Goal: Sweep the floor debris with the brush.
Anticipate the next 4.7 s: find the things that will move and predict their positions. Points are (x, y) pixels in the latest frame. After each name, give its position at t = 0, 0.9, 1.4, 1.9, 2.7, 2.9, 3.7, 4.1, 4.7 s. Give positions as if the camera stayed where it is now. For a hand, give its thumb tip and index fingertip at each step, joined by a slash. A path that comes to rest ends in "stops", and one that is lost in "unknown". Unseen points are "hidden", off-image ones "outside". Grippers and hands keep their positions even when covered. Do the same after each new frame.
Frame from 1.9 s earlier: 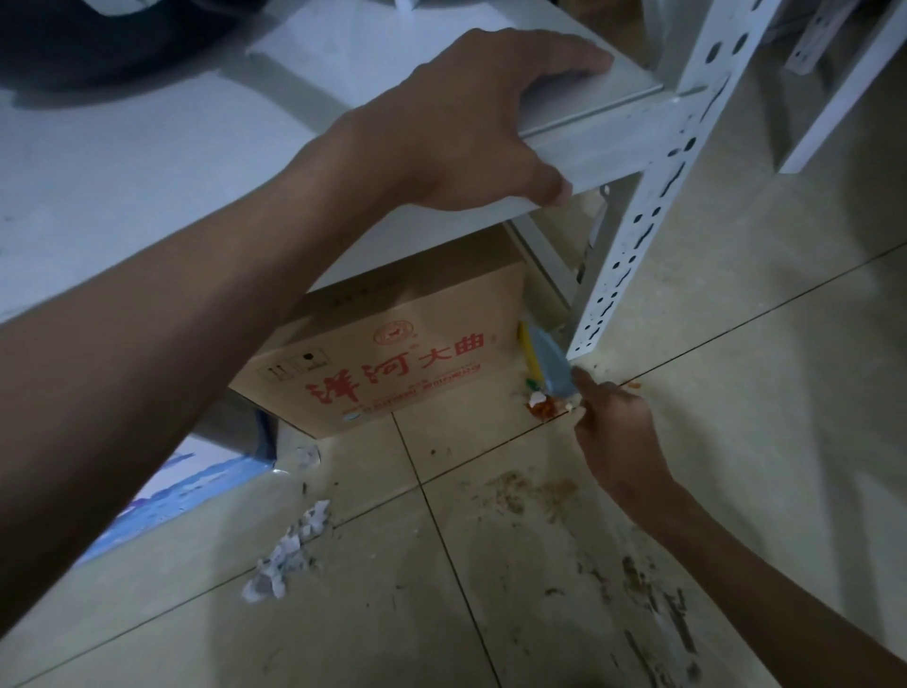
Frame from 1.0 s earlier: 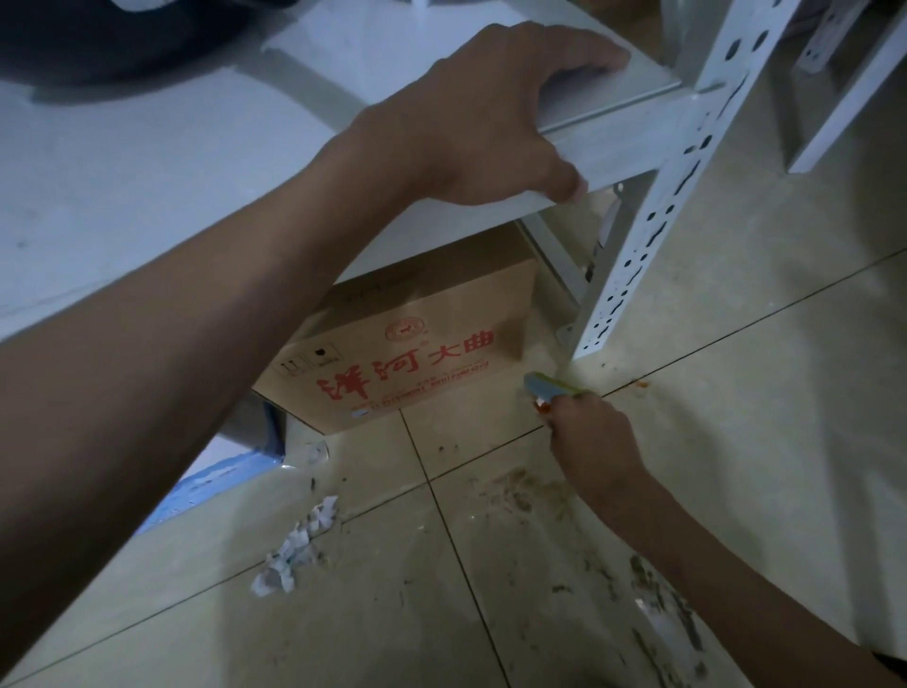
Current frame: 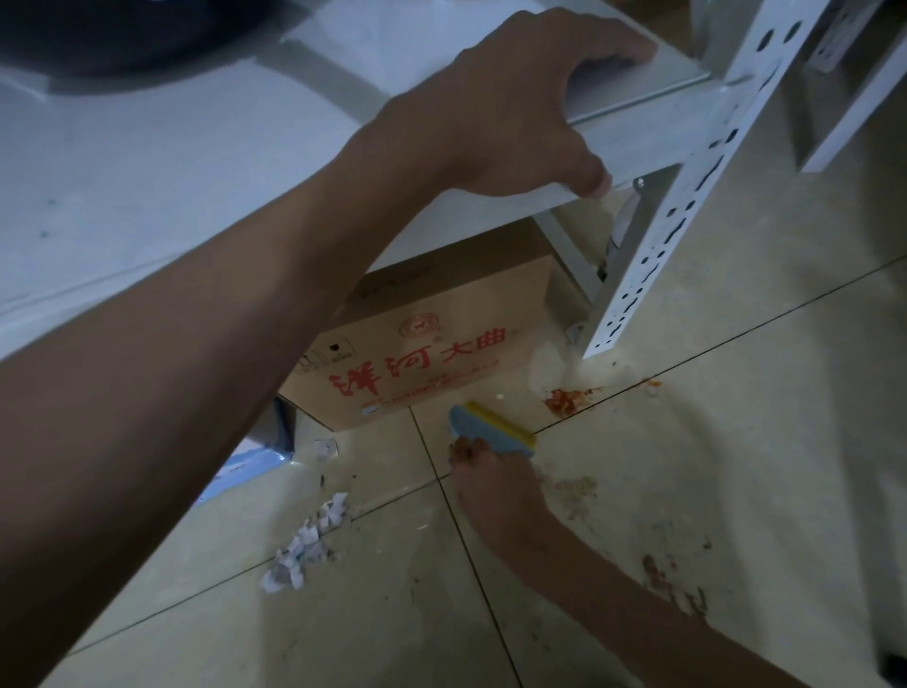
small blue brush with yellow bristles: hidden hidden hidden hidden (340, 451) (364, 424) (273, 488) (333, 432) (253, 517)

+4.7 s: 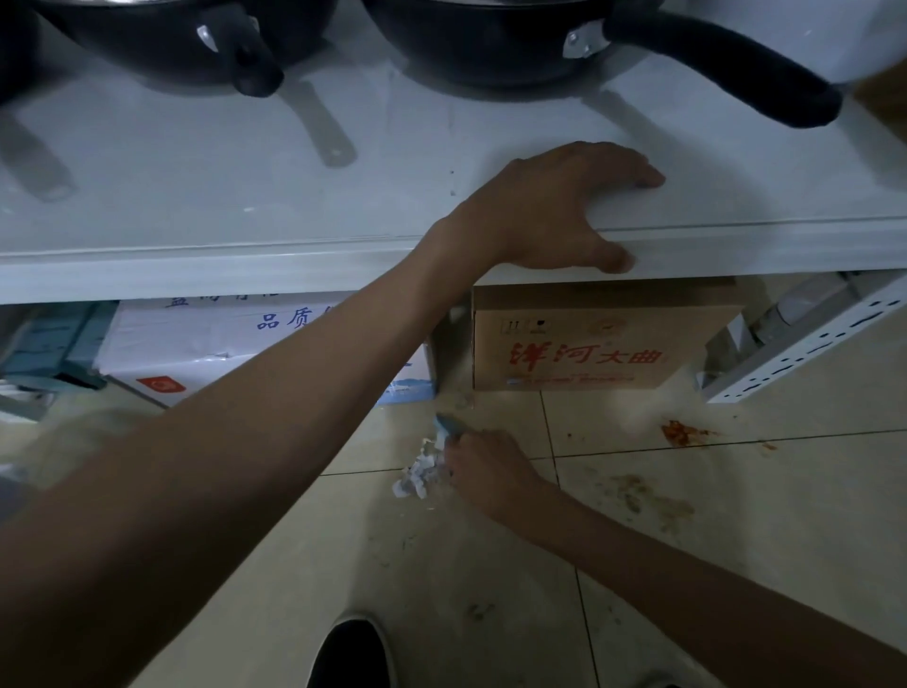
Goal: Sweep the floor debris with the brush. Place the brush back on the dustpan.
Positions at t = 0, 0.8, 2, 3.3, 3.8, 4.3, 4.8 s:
small blue brush with yellow bristles: (448, 426) (436, 428) (520, 475) hidden (401, 347) (372, 227) (379, 196)
bunch of white and green paper scraps: (422, 471) (386, 486) stops
right hand: (481, 526)/(482, 496) (454, 457)/(445, 442) (486, 527)/(495, 512) unknown

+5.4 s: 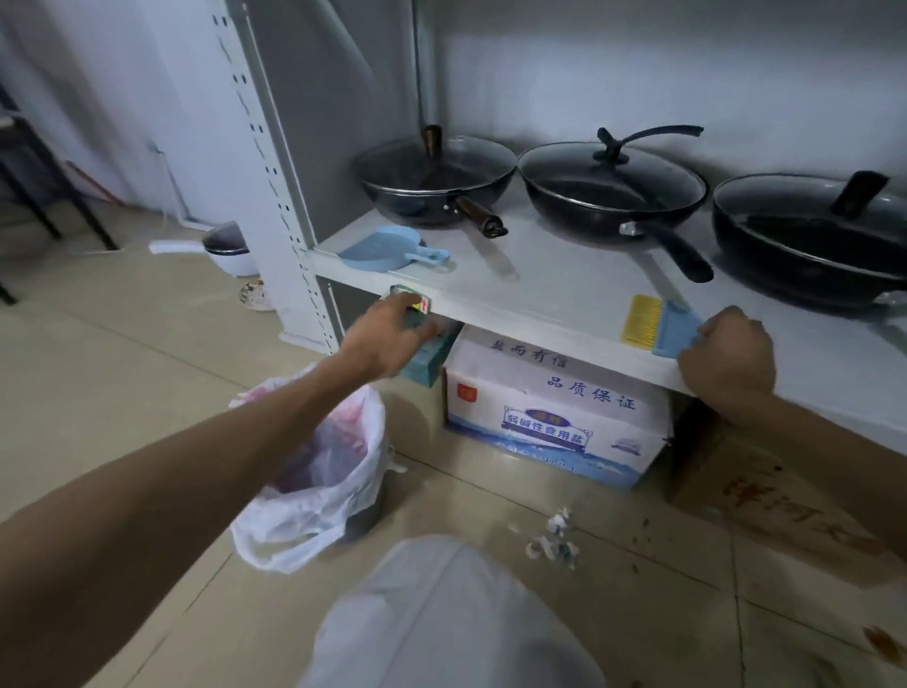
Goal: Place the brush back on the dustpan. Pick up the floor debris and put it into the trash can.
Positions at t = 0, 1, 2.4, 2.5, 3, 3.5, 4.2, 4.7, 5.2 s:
trash can lined with a white and red plastic bag: (315, 461) (312, 457) (453, 460) stops
bunch of white and green paper scraps: (554, 540) (554, 540) (554, 540) (554, 540) (554, 540) (554, 540) (557, 543) (560, 543) (576, 528)
left hand: (446, 316)/(423, 300) (244, 410)/(252, 423) (394, 403)/(403, 409) (394, 405)/(402, 409) (525, 433)/(537, 405) (581, 543)/(564, 497) (567, 547)/(550, 533) (555, 541)/(555, 532) (577, 529)/(574, 531)
right hand: (698, 351)/(715, 333) (486, 453)/(484, 440) (531, 434)/(534, 440) (531, 430)/(536, 445) (637, 460)/(656, 477) (608, 532)/(599, 501) (562, 561)/(553, 513) (570, 547)/(562, 543) (585, 534)/(582, 535)

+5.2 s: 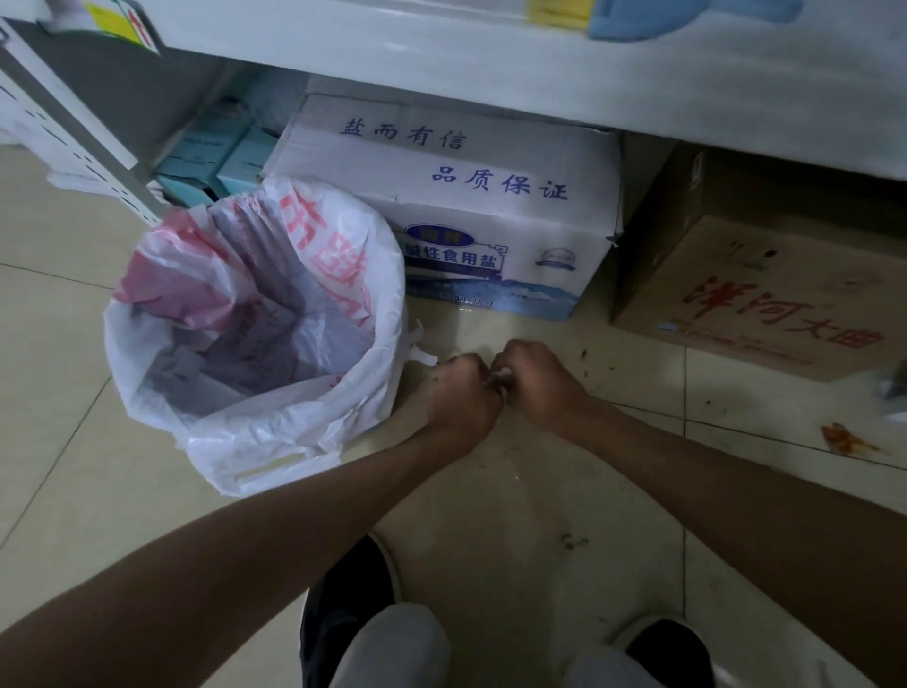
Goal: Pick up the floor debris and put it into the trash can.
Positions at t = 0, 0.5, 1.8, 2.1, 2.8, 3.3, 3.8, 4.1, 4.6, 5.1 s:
bunch of white and green paper scraps: (499, 376) (532, 256) (466, 243) (336, 366) stops
left hand: (492, 382)/(489, 384) (508, 267)/(505, 272) (425, 271)/(433, 245) (497, 395)/(496, 350) (493, 405)/(487, 384) (483, 408)/(491, 395) (482, 411)/(495, 404) (497, 409)/(492, 395) (486, 397)/(490, 392) (482, 408)/(489, 391)
right hand: (505, 386)/(501, 388) (561, 266)/(534, 264) (475, 246)/(457, 233) (545, 334)/(526, 316) (525, 401)/(514, 401) (517, 399)/(503, 388) (518, 398)/(503, 396) (500, 401)/(502, 385) (518, 390)/(509, 385) (513, 396)/(508, 391)

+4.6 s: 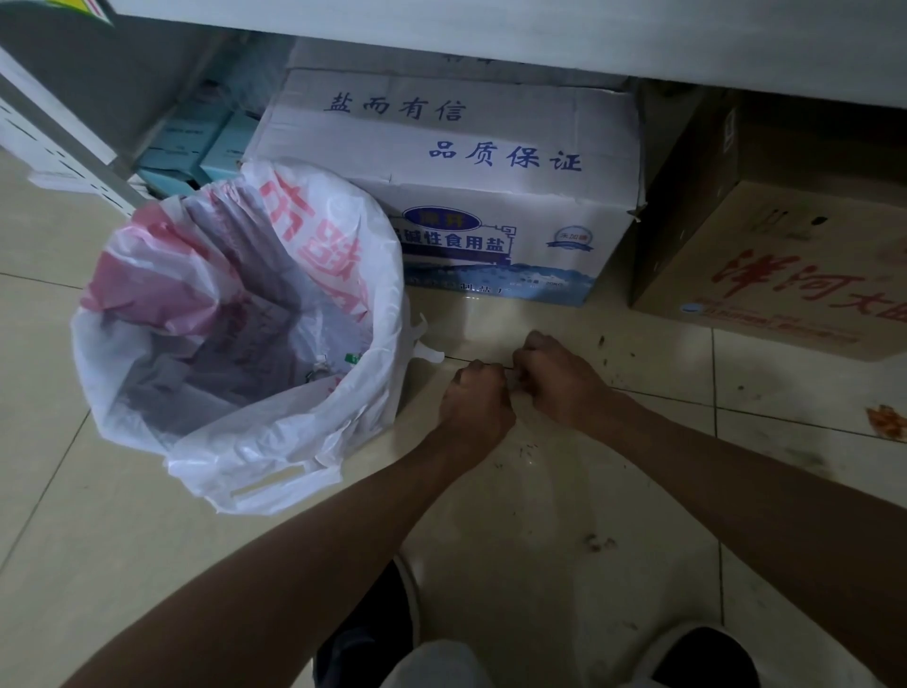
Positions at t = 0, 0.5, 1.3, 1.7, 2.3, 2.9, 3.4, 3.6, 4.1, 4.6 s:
left hand: (498, 392)/(502, 386) (495, 404)/(501, 385) (491, 281)/(494, 278) (236, 232)/(247, 224) (363, 245)/(374, 218) (487, 429)/(491, 390) (492, 431)/(493, 391) (501, 420)/(505, 384) (455, 291)/(452, 225) (188, 301)/(167, 239)
right hand: (532, 383)/(523, 378) (527, 389)/(522, 385) (545, 244)/(533, 251) (359, 205)/(342, 220) (513, 245)/(512, 261) (547, 420)/(537, 410) (540, 428)/(537, 411) (557, 397)/(550, 390) (522, 228)/(506, 236) (280, 250)/(273, 266)

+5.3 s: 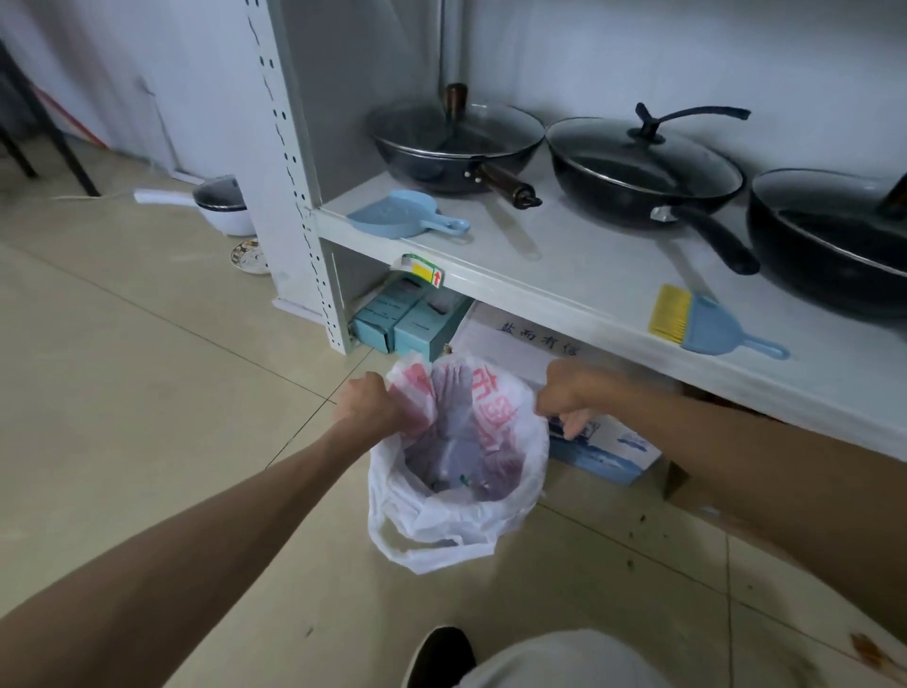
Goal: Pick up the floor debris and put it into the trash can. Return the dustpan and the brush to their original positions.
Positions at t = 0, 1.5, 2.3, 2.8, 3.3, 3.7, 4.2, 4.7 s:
small blue brush with yellow bristles: (703, 323) (703, 323) (696, 323) (658, 309) (516, 272) (423, 233) (396, 193) (393, 209)
trash can lined with a white and red plastic bag: (458, 454) (357, 405) stops
left hand: (408, 412)/(384, 404) (436, 337)/(432, 311) (619, 317)/(621, 275) (583, 310)/(578, 268) (464, 274)/(445, 236) (337, 227)/(326, 210) (345, 219)/(348, 232) (349, 225)/(348, 224)
right hand: (539, 411)/(550, 398) (529, 336)/(534, 342) (742, 337)/(746, 324) (708, 329)/(715, 313) (564, 291)/(570, 275) (462, 257)/(464, 233) (425, 205)/(432, 186) (432, 206)/(438, 190)

